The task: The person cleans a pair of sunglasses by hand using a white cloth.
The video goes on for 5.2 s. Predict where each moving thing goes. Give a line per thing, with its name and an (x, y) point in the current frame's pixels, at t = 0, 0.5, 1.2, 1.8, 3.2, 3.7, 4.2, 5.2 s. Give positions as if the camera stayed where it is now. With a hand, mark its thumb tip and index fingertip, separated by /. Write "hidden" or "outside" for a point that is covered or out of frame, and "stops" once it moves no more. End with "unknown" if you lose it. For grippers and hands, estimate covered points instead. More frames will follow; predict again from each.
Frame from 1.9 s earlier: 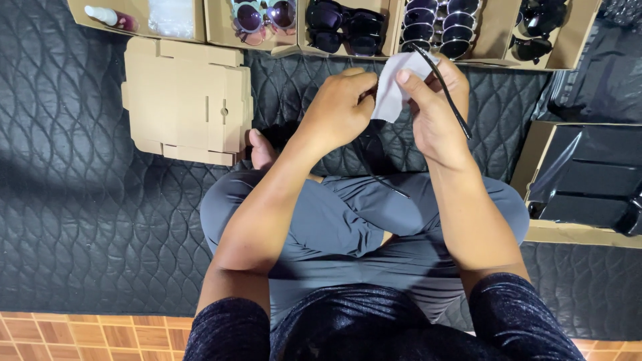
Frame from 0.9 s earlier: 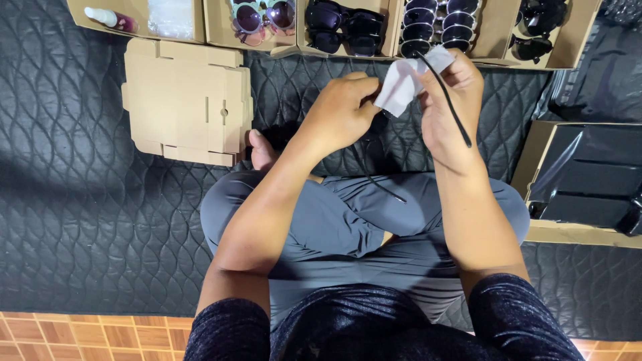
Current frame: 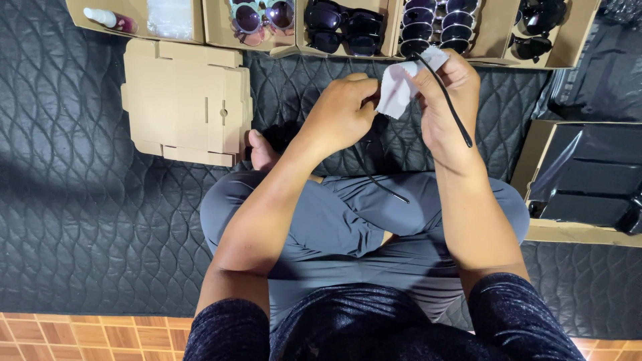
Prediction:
black sunglasses: (389, 92) (389, 93) (388, 91) (387, 92) (344, 49) (342, 53) (333, 64) (323, 129)
white cleaning cloth: (403, 81) (403, 84) (401, 92) (405, 82) (403, 86) (415, 82) (382, 105) (413, 164)
left hand: (365, 102)/(365, 113) (366, 103)/(364, 110) (374, 101)/(368, 110) (375, 99)/(374, 105) (336, 48)/(343, 60) (339, 52)/(326, 76) (335, 71)/(334, 72) (323, 125)/(313, 135)
right hand: (407, 65)/(417, 67) (404, 67)/(414, 73) (396, 81)/(406, 83) (407, 69)/(412, 64) (417, 79)/(417, 95) (424, 82)/(441, 77) (376, 110)/(388, 103) (393, 169)/(402, 135)

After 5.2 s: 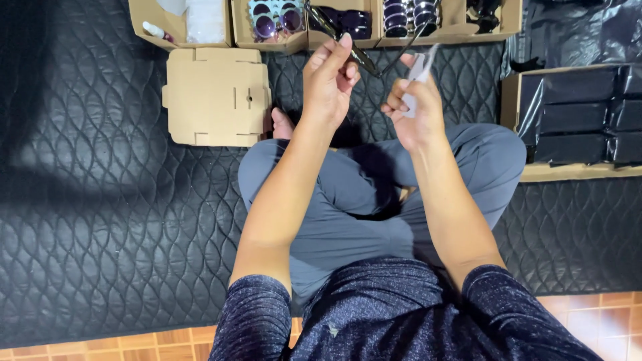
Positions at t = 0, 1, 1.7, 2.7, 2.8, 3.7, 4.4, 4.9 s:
black sunglasses: (347, 44) (344, 51) (348, 56) (352, 49) (354, 49) (350, 31) (358, 53) (353, 51)
white cleaning cloth: (417, 80) (395, 72) (393, 73) (398, 50) (407, 44) (399, 47) (415, 27) (376, 61)
left hand: (348, 38)/(339, 54) (343, 45)/(342, 62) (348, 46)/(352, 56) (362, 50)/(368, 52) (362, 49)/(367, 48) (366, 55)/(364, 44) (354, 44)/(366, 52) (353, 44)/(357, 49)
right hand: (403, 86)/(404, 61) (419, 72)/(396, 46) (389, 68)/(390, 63) (402, 52)/(401, 47) (416, 39)/(409, 32) (401, 39)/(394, 41) (423, 23)/(415, 26) (369, 70)/(372, 61)

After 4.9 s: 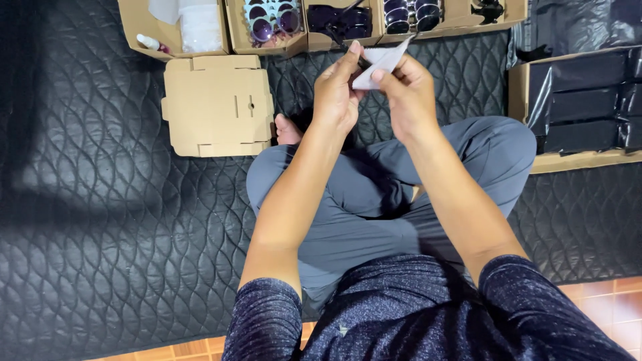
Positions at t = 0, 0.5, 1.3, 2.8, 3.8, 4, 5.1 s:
black sunglasses: (356, 54) (351, 52) (346, 41) outside outside outside outside
white cleaning cloth: (381, 63) (407, 52) (374, 56) (448, 6) (436, 5) (429, 12) (432, 5)
small spray bottle: (152, 43) (152, 43) hidden (149, 6) (326, 13) (321, 16) (333, 32)
left hand: (356, 46)/(359, 51) (364, 52)/(367, 52) (361, 38)/(362, 43) (146, 15)/(137, 12) outside/(336, 19) outside/(330, 24) (347, 15)/(345, 46)
right hand: (375, 73)/(377, 64) (407, 48)/(414, 50) (377, 67)/(381, 63) (445, 23)/(445, 23) (433, 17)/(431, 20) (427, 22)/(431, 24) (428, 16)/(431, 18)

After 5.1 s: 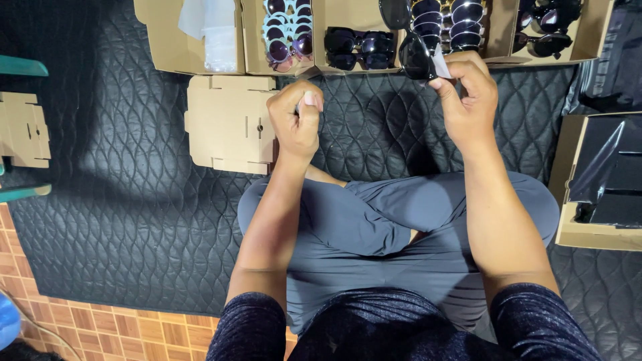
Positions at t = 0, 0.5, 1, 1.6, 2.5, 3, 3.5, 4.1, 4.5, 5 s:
black sunglasses: (408, 34) (417, 36) (415, 31) (404, 47) (380, 88) (361, 65) (371, 66) (388, 76) (384, 106) (389, 108)
white cleaning cloth: (439, 63) (449, 57) (451, 53) (448, 61) (467, 71) (456, 65) (429, 85) (491, 49) (394, 70) (403, 72)
small spray bottle: (307, 100) (218, 61) hidden hidden (185, 61) stops
left hand: (313, 93)/(320, 114) (216, 66)/(225, 66) (161, 53)/(164, 57) (188, 45)/(171, 22) (384, 113)/(376, 94) (388, 85)/(365, 83) (394, 88)/(376, 80) (397, 102)/(384, 78) (386, 113)/(382, 96) (393, 117)/(385, 98)
right hand: (432, 76)/(437, 78) (440, 72)/(448, 71) (443, 73)/(451, 65) (444, 82)/(449, 75) (460, 67)/(469, 66) (462, 74)/(455, 57) (429, 104)/(436, 69) (488, 70)/(506, 44) (398, 104)/(395, 63) (407, 76)/(410, 70)

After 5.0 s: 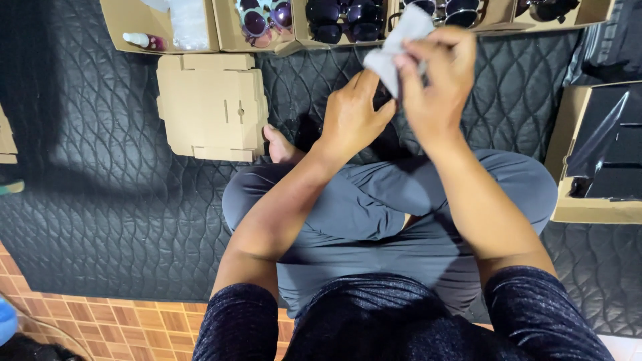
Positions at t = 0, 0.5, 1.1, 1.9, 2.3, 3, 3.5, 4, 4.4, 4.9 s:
black sunglasses: (383, 88) (391, 78) (404, 70) (420, 69) (416, 67) stops
white cleaning cloth: (398, 48) (415, 58) (435, 46) (458, 41) (449, 51) (442, 52) (458, 48) (440, 38) (436, 47) (441, 36)
left hand: (387, 99)/(379, 77) (392, 102)/(387, 78) (401, 99)/(396, 60) (405, 107)/(403, 62) (405, 105)/(400, 59) (402, 105)/(401, 60) (400, 104)/(401, 62) stops
right hand: (404, 54)/(407, 46) (411, 58)/(431, 43) (443, 30)/(441, 40) (450, 33)/(451, 41) (445, 42)/(445, 41) (433, 51)/(444, 40) (449, 38)/(454, 37) (434, 48)/(448, 33) (428, 54)/(446, 36) (436, 38)/(451, 39)

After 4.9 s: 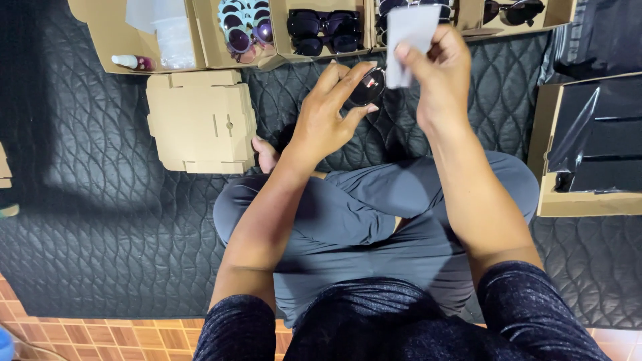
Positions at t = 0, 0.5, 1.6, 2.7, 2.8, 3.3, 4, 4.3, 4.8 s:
white cleaning cloth: (409, 42) (431, 37) (409, 50) (411, 53) (424, 42) (420, 55) (418, 42) (413, 48) (413, 42)
right hand: (405, 44)/(419, 44) (433, 28)/(423, 34) (399, 54)/(410, 43) (405, 54)/(411, 38) (414, 44)/(416, 36) (411, 58)/(415, 46) (406, 45)/(420, 36) (414, 49)/(421, 46) (410, 43)/(413, 37)

